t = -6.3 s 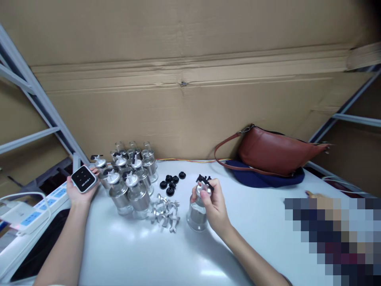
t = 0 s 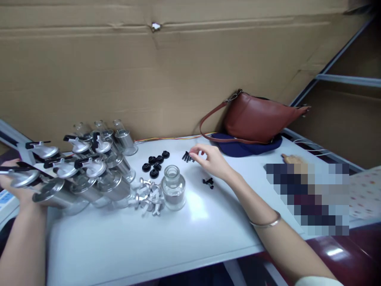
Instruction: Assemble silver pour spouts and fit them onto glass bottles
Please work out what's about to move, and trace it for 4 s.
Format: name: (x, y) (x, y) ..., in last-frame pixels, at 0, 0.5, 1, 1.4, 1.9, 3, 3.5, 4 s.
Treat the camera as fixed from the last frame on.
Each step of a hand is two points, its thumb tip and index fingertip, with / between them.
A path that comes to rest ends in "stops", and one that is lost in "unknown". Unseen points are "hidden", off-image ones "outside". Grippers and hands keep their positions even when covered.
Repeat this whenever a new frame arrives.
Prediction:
black and white square hotspot device: hidden hidden (26, 169) (11, 176) (14, 177) (8, 178) (19, 175) hidden
silver pour spout: hidden (153, 207) (201, 209) (227, 189) (212, 177) (212, 161) (211, 169) (204, 172)
right hand: (192, 152)/(192, 155) (162, 215)/(157, 198) (201, 217)/(214, 222) (222, 195)/(224, 182) (207, 181)/(212, 177) (208, 166)/(212, 166) (208, 176)/(207, 177) (202, 177)/(204, 178)

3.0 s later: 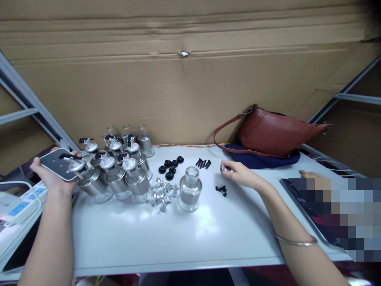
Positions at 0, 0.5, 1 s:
silver pour spout: (226, 169) (225, 177) (218, 178)
right hand: (222, 173)/(227, 174) (221, 183)/(221, 185) (216, 184)/(218, 184)

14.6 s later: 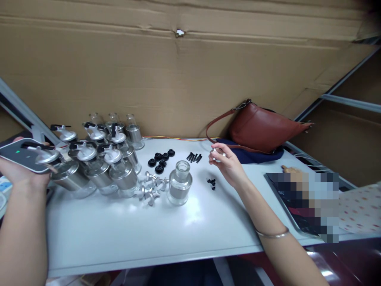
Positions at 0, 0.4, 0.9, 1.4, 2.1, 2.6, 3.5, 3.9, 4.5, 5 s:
black and white square hotspot device: (27, 155) (25, 155) (32, 155) (33, 155) (41, 173) (45, 186) (53, 214) stops
open steel-sleeved glass bottle: (180, 184) (180, 184) (180, 184) (180, 184) (180, 184) (180, 184) (180, 184) (168, 167) stops
silver pour spout: (215, 154) (206, 160) (200, 155) (208, 157) (210, 155) (211, 154) (215, 160) (220, 160) (203, 170) (199, 174)
small black plastic lever: hidden hidden hidden (200, 158) (202, 157) (203, 158) (207, 157) (213, 156) (201, 165) (208, 157)
left hand: outside/(20, 143) outside/(18, 141) outside/(27, 138) (3, 146)/(35, 138) (32, 156)/(27, 163) unknown
right hand: (212, 152)/(213, 147) (201, 158)/(202, 158) (199, 156)/(194, 155) (204, 157)/(202, 157) (206, 155)/(206, 157) (206, 154)/(206, 157) (208, 152)/(208, 155) (213, 150)/(215, 154) (202, 162)/(201, 164) (210, 152)/(207, 153)

